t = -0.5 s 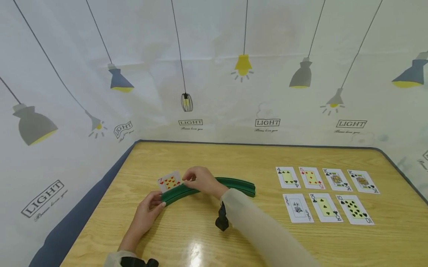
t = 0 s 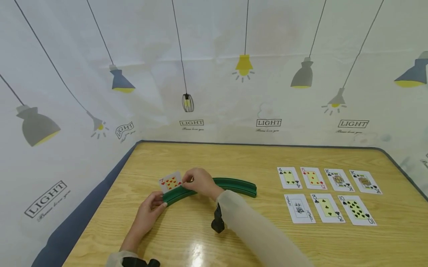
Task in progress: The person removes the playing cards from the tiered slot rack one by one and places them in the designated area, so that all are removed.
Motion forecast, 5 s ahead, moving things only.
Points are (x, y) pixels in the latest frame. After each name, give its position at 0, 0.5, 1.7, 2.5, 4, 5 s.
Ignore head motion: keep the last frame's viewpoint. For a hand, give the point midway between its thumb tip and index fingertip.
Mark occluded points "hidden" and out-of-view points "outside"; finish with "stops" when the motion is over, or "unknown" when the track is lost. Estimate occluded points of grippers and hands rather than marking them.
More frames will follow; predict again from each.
seven of hearts playing card: (171, 182) (171, 181) (176, 175) (201, 163) (300, 147) (360, 160)
right hand: (184, 182) (185, 181) (191, 175) (215, 166) (309, 152) (366, 166)

